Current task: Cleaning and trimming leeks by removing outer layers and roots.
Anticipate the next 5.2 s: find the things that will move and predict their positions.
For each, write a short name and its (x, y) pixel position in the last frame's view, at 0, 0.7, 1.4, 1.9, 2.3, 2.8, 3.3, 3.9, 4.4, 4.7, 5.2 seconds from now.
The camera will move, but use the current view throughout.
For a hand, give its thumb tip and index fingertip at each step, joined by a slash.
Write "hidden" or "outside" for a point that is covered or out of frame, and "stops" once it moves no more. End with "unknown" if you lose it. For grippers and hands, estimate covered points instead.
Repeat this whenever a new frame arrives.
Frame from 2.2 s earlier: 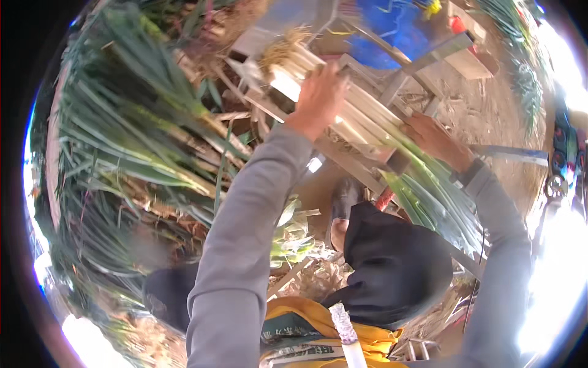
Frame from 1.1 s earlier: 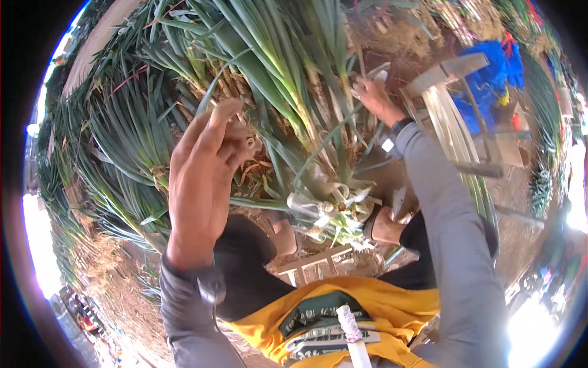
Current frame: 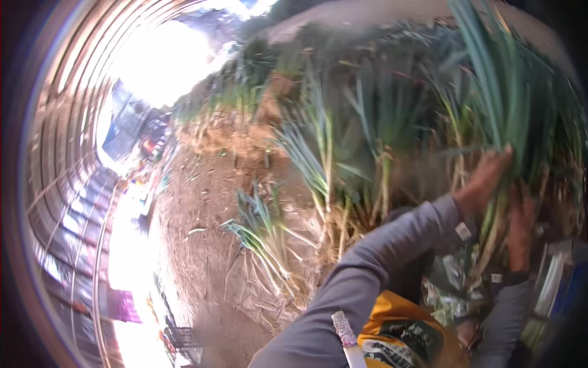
slender leek with brownish stem: (501, 184) (489, 173) (463, 159) (470, 202) stops
thick leek with long white stem: (515, 203) (515, 203) (515, 203) (508, 194) (506, 193) (510, 193) (482, 177) (503, 188) (501, 192) (497, 192) (492, 167)
left hand: (507, 146)/(509, 151) (476, 119)/(481, 126) (479, 119)/(488, 120) (497, 156)/(491, 151) (506, 167)/(505, 169) (519, 151)/(522, 158) (483, 113)/(490, 110) (514, 141)/(520, 144) (517, 151)/(520, 155) (513, 144)/(513, 140) (502, 128)/(502, 121)
right hand: (514, 193)/(512, 183) (502, 209)/(505, 182) (470, 238)/(473, 227) (499, 210)/(500, 208) (501, 204)/(500, 206) (493, 232)/(506, 220) (486, 230)/(487, 226) (511, 183)/(515, 170) (500, 186)/(506, 178) (516, 188)/(514, 184) (475, 287)/(481, 279)

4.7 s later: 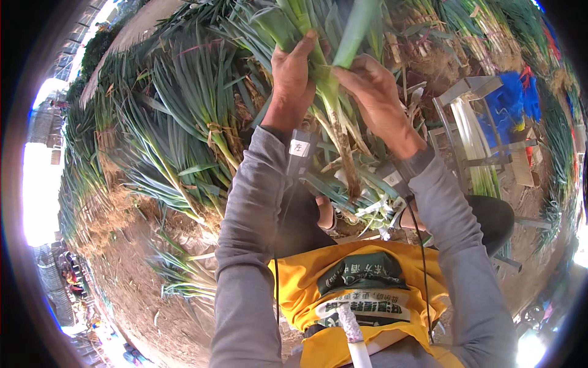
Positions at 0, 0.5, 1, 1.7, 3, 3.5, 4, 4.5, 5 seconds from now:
thick leek with long white stem: (326, 90) (309, 69) (347, 95) (292, 74) (313, 79) (294, 71) (285, 78) (271, 78) (274, 69)
left hand: (313, 32)/(313, 28) (292, 26)/(290, 19) (330, 40)/(331, 34) (258, 34)/(261, 27) (277, 21)/(286, 15) (240, 18)/(249, 10) (220, 28)/(227, 21) (210, 34)/(224, 29) (230, 26)/(235, 20)
right hand: (342, 72)/(337, 70) (388, 181)/(388, 170) (347, 77)/(350, 68) (383, 191)/(385, 188) (338, 117)/(327, 99) (385, 214)/(380, 213) (331, 133)/(332, 131) (352, 122)/(353, 123) (378, 149)/(373, 139)

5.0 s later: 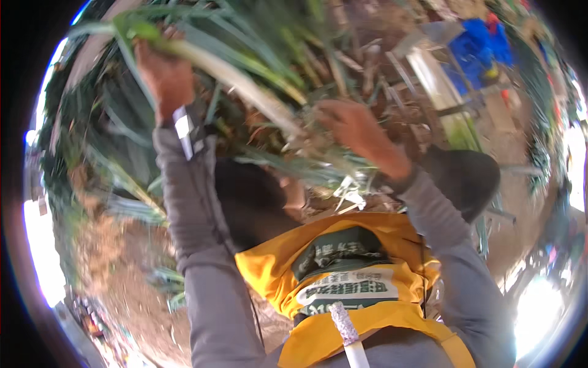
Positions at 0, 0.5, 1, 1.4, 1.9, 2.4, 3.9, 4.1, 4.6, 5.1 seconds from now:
thick leek with long white stem: (207, 63) (232, 58) (228, 59) (207, 62) (209, 65) (205, 66) (247, 76) (222, 72) (209, 73) (203, 92)
left hand: (151, 36)/(156, 28) (174, 28)/(189, 19) (163, 36)/(176, 25) (140, 32)/(151, 28) (146, 34)/(158, 31) (133, 44)/(155, 31) (154, 54)/(176, 44) (151, 59)/(174, 53) (145, 65)/(156, 59) (154, 69)/(160, 70)
right hand: (327, 117)/(321, 108) (285, 105)/(286, 101) (311, 103)/(308, 93) (341, 144)/(341, 135) (271, 102)/(274, 98) (262, 108)/(258, 101) (399, 180)/(392, 179) (437, 179)/(436, 172) (305, 127)/(307, 124) (323, 171)/(327, 183)

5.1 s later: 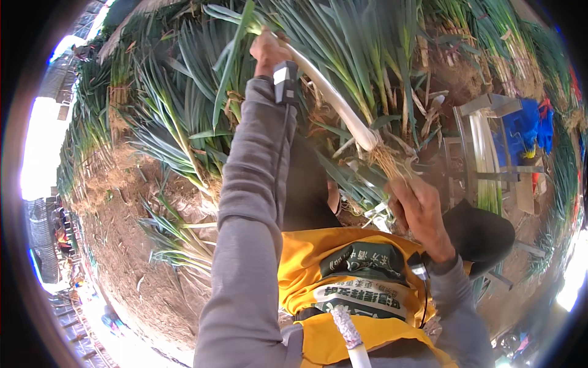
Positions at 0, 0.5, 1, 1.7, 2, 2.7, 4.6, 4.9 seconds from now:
thick leek with long white stem: (308, 69) (323, 55) (339, 53) (385, 48) (427, 51) (462, 79) (515, 186) (504, 172)
left hand: (254, 26)/(259, 29) (278, 7)/(279, 8) (305, 2)/outside (349, 25)/(358, 26) (391, 32)/(404, 46) (369, 27)/(372, 42) (494, 153)/(496, 146) (492, 153)/(494, 148)
right hand: (397, 183)/(392, 195) (397, 152)/(396, 139) (373, 110)/(374, 107) (420, 84)/(406, 81) (448, 63)/(444, 55) (440, 71)/(439, 67) (515, 205)/(516, 198) (501, 189)/(502, 183)

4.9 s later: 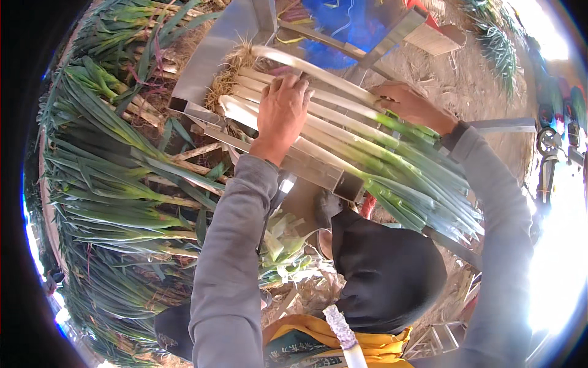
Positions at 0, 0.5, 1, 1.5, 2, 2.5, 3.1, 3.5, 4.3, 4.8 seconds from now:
thick leek with long white stem: (354, 91) (341, 106) (312, 104) stops
leek with broad green leaves: hidden hidden (153, 154) (153, 154) (153, 154) (148, 215) (141, 303) (141, 315) (149, 303) (140, 307)
left hand: (311, 92)/(307, 80) (311, 96)/(309, 70) (311, 98)/(305, 82) (206, 274)/(206, 248) (115, 325)/(116, 309) (118, 322)/(119, 305) (99, 324)/(93, 307) (102, 342)/(95, 332) (104, 309)/(92, 299) (100, 316)/(96, 302)
right hand: (379, 107)/(372, 92) (374, 121)/(370, 112) (381, 117)/(374, 106) (411, 64)/(391, 35) (179, 172)/(183, 157) (163, 237)/(172, 228) (146, 321)/(138, 299) (135, 327)/(129, 314) (145, 320)/(126, 306) (129, 330)/(119, 313)

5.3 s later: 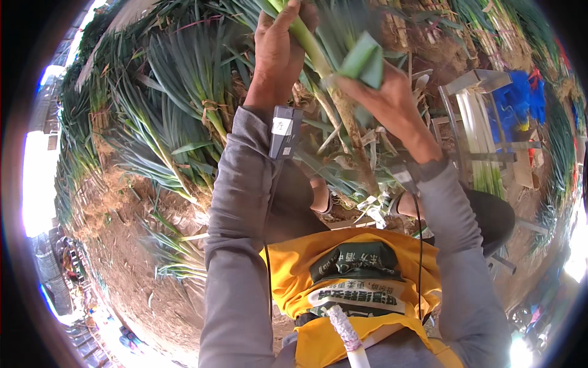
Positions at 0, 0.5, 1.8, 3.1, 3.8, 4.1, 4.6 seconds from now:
leek with broad green leaves: (317, 57) (297, 56) (313, 57) (325, 52) (281, 59) (269, 63) (273, 91)
left hand: (296, 4)/outside (256, 3)/(271, 0) outside (316, 7)/outside (251, 9)/outside (198, 23)/(208, 15) (197, 55)/(212, 56)
right hand: (336, 95)/(342, 80) (345, 121)/(352, 104) (339, 106)/(347, 102) (330, 76)/(334, 69) (361, 193)/(366, 188) (347, 142)/(351, 124) (377, 184)/(381, 179)

